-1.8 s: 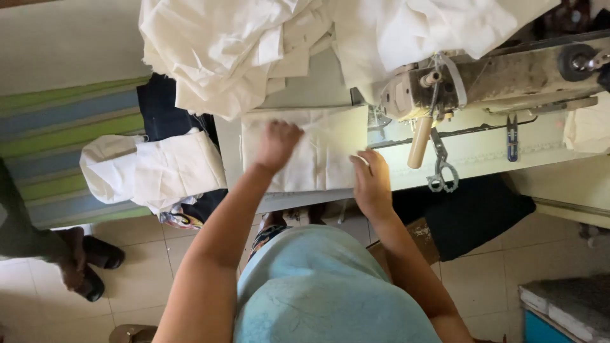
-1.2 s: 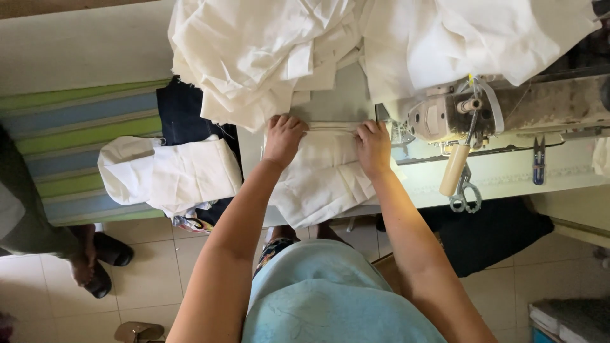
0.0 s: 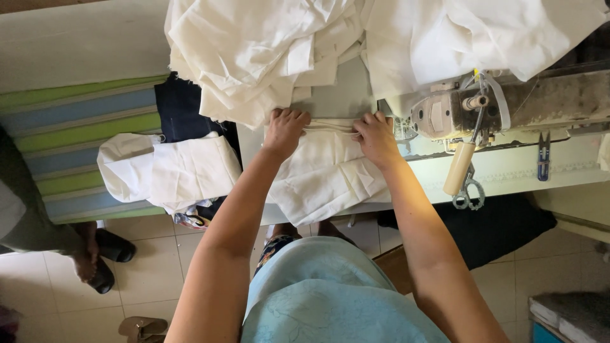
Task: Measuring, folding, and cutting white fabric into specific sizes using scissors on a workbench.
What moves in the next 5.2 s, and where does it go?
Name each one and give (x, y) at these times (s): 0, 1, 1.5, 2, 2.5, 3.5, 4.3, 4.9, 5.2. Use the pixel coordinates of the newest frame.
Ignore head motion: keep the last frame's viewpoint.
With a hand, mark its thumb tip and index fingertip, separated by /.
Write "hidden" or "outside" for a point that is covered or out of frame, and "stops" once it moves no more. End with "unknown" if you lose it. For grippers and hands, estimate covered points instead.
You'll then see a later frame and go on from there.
left hand: (304, 134)/(304, 124) (307, 130)/(300, 120) (305, 126)/(302, 123) (305, 133)/(308, 123) (317, 132)/(314, 121) (327, 133)/(327, 123) (326, 125)/(321, 120) (320, 131)/(321, 124) (302, 143)/(302, 138)
right hand: (355, 138)/(357, 134) (354, 131)/(363, 127) (356, 127)/(362, 123) (347, 133)/(353, 122) (346, 127)/(351, 120) (346, 127)/(349, 122) (342, 122)/(348, 115) (347, 124)/(349, 123) (345, 138)/(353, 132)

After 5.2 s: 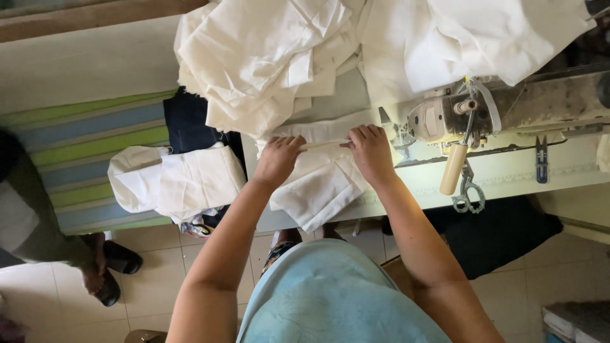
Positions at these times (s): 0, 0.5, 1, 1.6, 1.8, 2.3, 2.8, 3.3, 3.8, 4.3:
folded white fabric piece: (319, 171) (327, 179) (321, 181) (326, 217) (321, 278) (338, 209) (329, 187) (330, 180) (333, 174) (339, 170)
left hand: (303, 151)/(303, 146) (245, 126)/(250, 117) (208, 208)/(227, 192) (217, 256)/(235, 235) (235, 246)/(258, 243) (246, 250)/(262, 246) (278, 246)/(281, 246) (277, 193)/(263, 165) (282, 163)/(275, 146) (305, 133)/(301, 118)
right hand: (344, 145)/(351, 139) (397, 137)/(410, 136) (363, 281)/(349, 286) (437, 292)/(413, 239) (426, 292)/(382, 283) (469, 260)/(444, 255) (382, 248)/(376, 241) (381, 201)/(380, 187) (372, 188)/(377, 166) (369, 209)/(374, 189)

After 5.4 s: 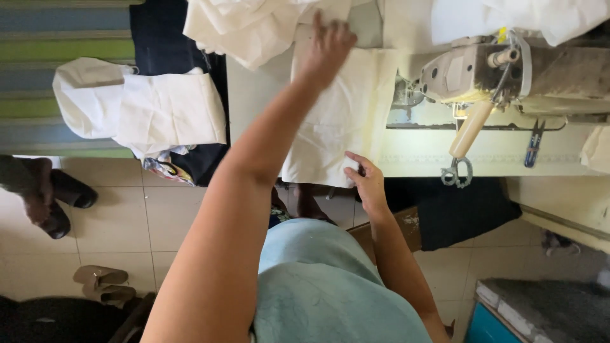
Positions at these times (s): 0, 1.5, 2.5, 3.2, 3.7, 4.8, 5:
folded white fabric piece: (338, 116) (336, 114) (334, 117) (339, 106) (339, 106) (330, 112) (327, 121)
large grey-handled scissors: (457, 162) (457, 162) (457, 162) (460, 160) (427, 191) (351, 217) (351, 204)
left hand: (335, 41)/(346, 36) (346, 132)/(357, 109) (313, 113)/(315, 89) (345, 127)/(353, 102) (346, 117)/(352, 90) (349, 141)/(360, 121) (345, 151)/(355, 129)
right hand: (345, 168)/(347, 153) (346, 172)/(351, 157) (361, 106)/(369, 86) (450, 174)/(464, 161) (409, 199)/(412, 204) (339, 235)/(346, 244) (336, 223)/(342, 231)

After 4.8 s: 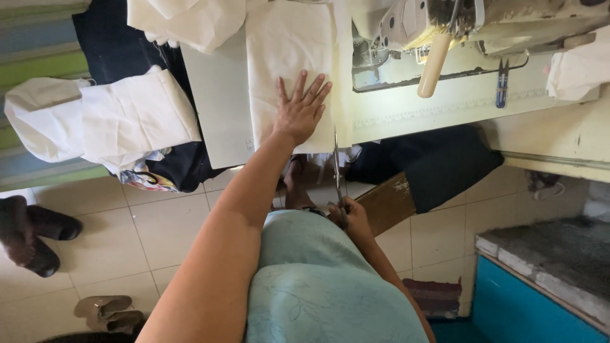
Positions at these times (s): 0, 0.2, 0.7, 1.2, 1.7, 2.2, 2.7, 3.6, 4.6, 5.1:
folded white fabric piece: (297, 76) (297, 87) (295, 95) (294, 95) (290, 101) (289, 105) (286, 109) (284, 98) outside outside
large grey-handled scissors: (338, 181) (335, 167) (331, 159) (325, 142) (321, 141) (315, 129) (315, 119) (423, 156) (459, 89) hidden
left hand: (323, 107)/(330, 84) (321, 118)/(327, 93) (320, 126)/(322, 100) (306, 95)/(303, 67) (303, 86)/(303, 60) (305, 96)/(303, 67) (306, 108)/(303, 79) (269, 77)/(253, 44) outside (162, 148)/(174, 150)
right hand: (331, 203)/(340, 210) (325, 191)/(333, 198) (321, 180)/(330, 191) (318, 165)/(325, 176) (318, 171)/(326, 182) (316, 151)/(321, 170) (316, 140)/(319, 152) (397, 175)/(401, 186) (434, 111)/(445, 117) (312, 137)/(309, 122)

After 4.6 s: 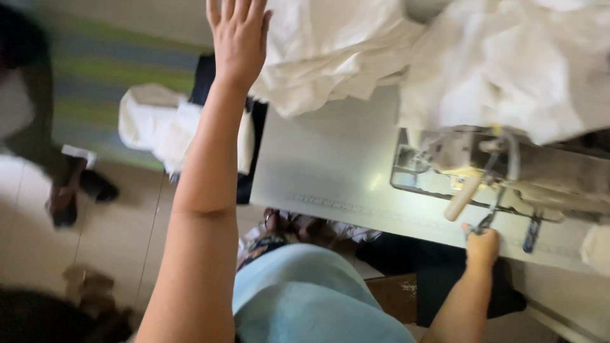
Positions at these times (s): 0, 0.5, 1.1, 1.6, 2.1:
long white fabric piece: (167, 126) (167, 126) (176, 91) (283, 150) (288, 159)
left hand: (243, 25)/(245, 2) (217, 164)/(225, 169) (235, 109)/(229, 99) (275, 169)/(282, 158) (277, 155)/(282, 142)
right hand: (462, 224)/(471, 233) (344, 204)/(346, 191) (316, 195)/(322, 182) (332, 191)/(344, 175) (357, 171)/(358, 168)

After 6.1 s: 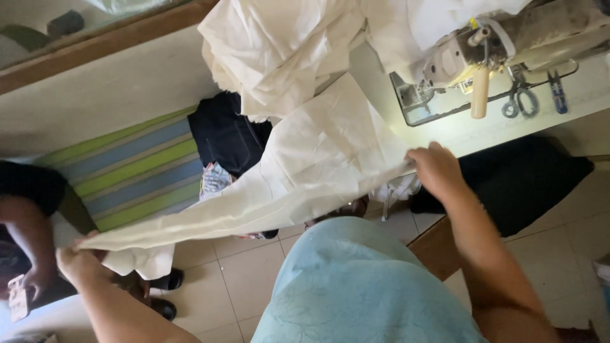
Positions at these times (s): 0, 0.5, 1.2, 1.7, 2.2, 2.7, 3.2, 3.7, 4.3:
long white fabric piece: (286, 181) (250, 213) (282, 142) (274, 180) (300, 170) (321, 165) (325, 159) (322, 143) (321, 143)
left hand: (83, 255)/(76, 248) (38, 310)/(29, 305) (85, 241)/(75, 235) (109, 231)/(112, 230) (151, 208)/(147, 203) (163, 195)/(157, 192) (167, 167)/(166, 169) (159, 151)/(153, 165) (176, 143)/(168, 148)
right hand: (420, 155)/(407, 157) (422, 168)/(408, 172) (454, 163)/(437, 157) (394, 141)/(391, 139) (436, 140)/(443, 140) (448, 127)/(455, 130) (470, 107)/(470, 108) (470, 97)/(472, 102) (465, 90)/(471, 100)

